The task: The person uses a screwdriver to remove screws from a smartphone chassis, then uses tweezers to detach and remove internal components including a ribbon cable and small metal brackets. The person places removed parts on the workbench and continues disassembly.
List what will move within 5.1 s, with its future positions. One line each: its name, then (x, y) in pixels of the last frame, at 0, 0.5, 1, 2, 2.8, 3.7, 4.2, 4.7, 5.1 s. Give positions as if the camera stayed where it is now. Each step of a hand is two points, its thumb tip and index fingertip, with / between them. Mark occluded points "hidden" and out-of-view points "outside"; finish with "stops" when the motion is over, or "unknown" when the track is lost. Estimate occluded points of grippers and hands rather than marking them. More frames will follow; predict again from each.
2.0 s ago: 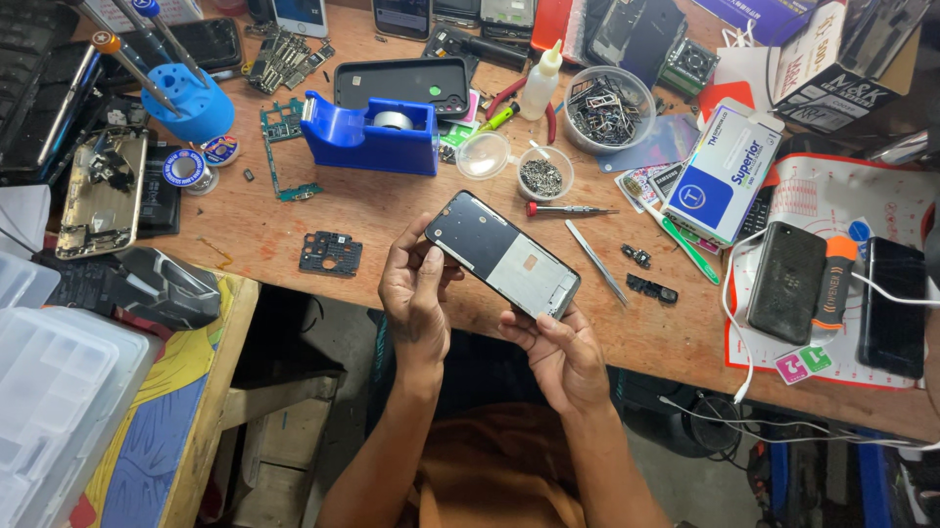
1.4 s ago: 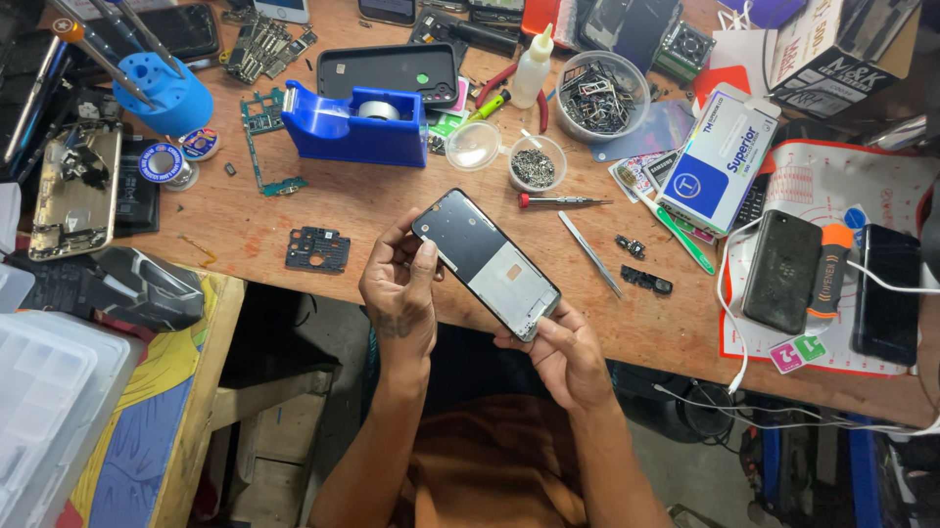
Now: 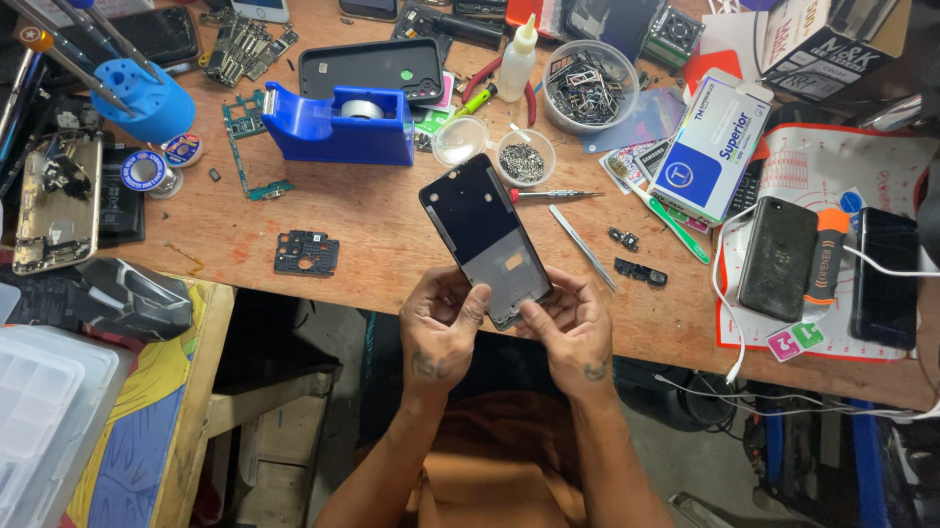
smartphone chassis: (485, 241) (481, 254) (474, 258) (489, 277) (541, 265) (500, 282) (495, 280) (514, 286) (508, 281)
left hand: (485, 288)/(481, 275) (478, 287)/(475, 278) (458, 280)/(466, 269) (502, 294)/(497, 275) (519, 308)/(522, 291) (481, 273)/(490, 268) (488, 281)/(485, 258) (524, 319)/(507, 266) (507, 313)/(497, 267)
right hand: (526, 303)/(543, 273) (544, 296)/(534, 288) (529, 300)/(527, 288) (519, 302)/(518, 271) (586, 283)/(532, 274) (533, 295)/(516, 276) (520, 298)/(519, 269) (519, 307)/(502, 286) (521, 305)/(509, 280)

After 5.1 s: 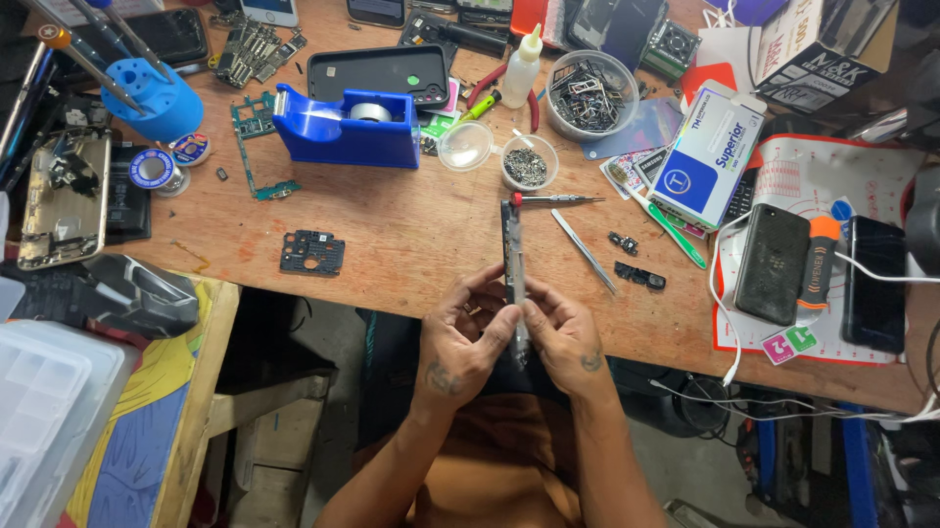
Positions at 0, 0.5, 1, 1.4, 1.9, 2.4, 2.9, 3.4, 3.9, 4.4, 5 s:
smartphone chassis: (515, 282) (472, 275) (430, 263) (357, 243) (350, 234) (345, 232) (346, 230) (337, 229) (339, 229) (355, 235) (349, 232)
black plastic motherboard cover: (313, 252) (313, 252) (322, 254) (292, 234) (285, 229) (279, 228) (268, 225) stops
left hand: (514, 313)/(505, 268) (449, 288)/(449, 255) (358, 273)/(317, 230) (315, 244)/(284, 209) (316, 244)/(299, 219) (306, 242)/(296, 219) (322, 240)/(317, 223) (393, 260)/(390, 257) (323, 250)/(314, 239) (321, 232)/(311, 220) (317, 233)/(308, 222)
right hand: (526, 306)/(513, 283) (496, 305)/(508, 259) (455, 292)/(456, 265) (373, 276)/(380, 244) (358, 272)/(369, 240) (360, 280)/(364, 251) (366, 278)/(359, 251) (443, 277)/(449, 268) (632, 416)/(638, 404) (611, 291)/(616, 278) (583, 268)/(588, 253)

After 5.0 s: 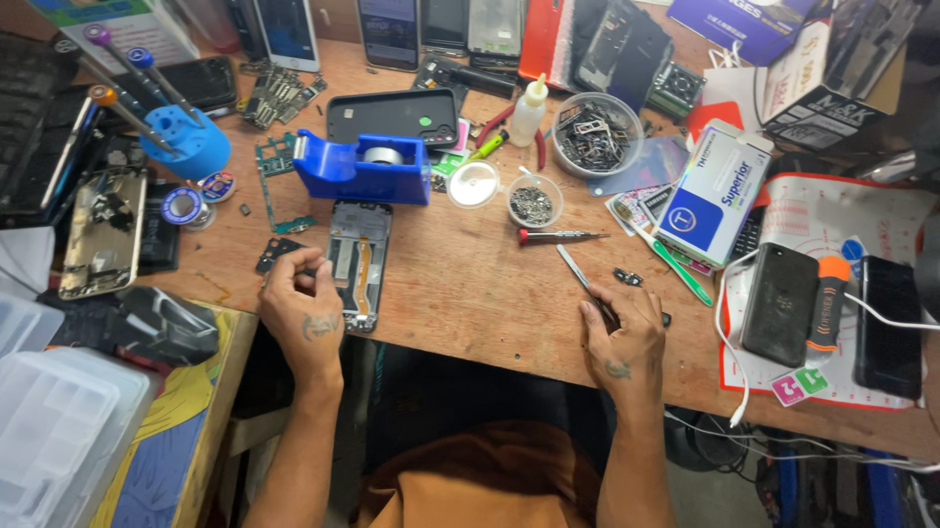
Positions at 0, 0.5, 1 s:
smartphone chassis: (357, 264) (352, 266) (402, 282)
metal tweezers: (585, 283) (565, 287) (552, 284)
left hand: (327, 265)/(318, 254) (332, 280)/(316, 269) (381, 303)/(370, 290)
right hand: (587, 303)/(593, 288) (571, 302)/(580, 284) (559, 297)/(564, 278)

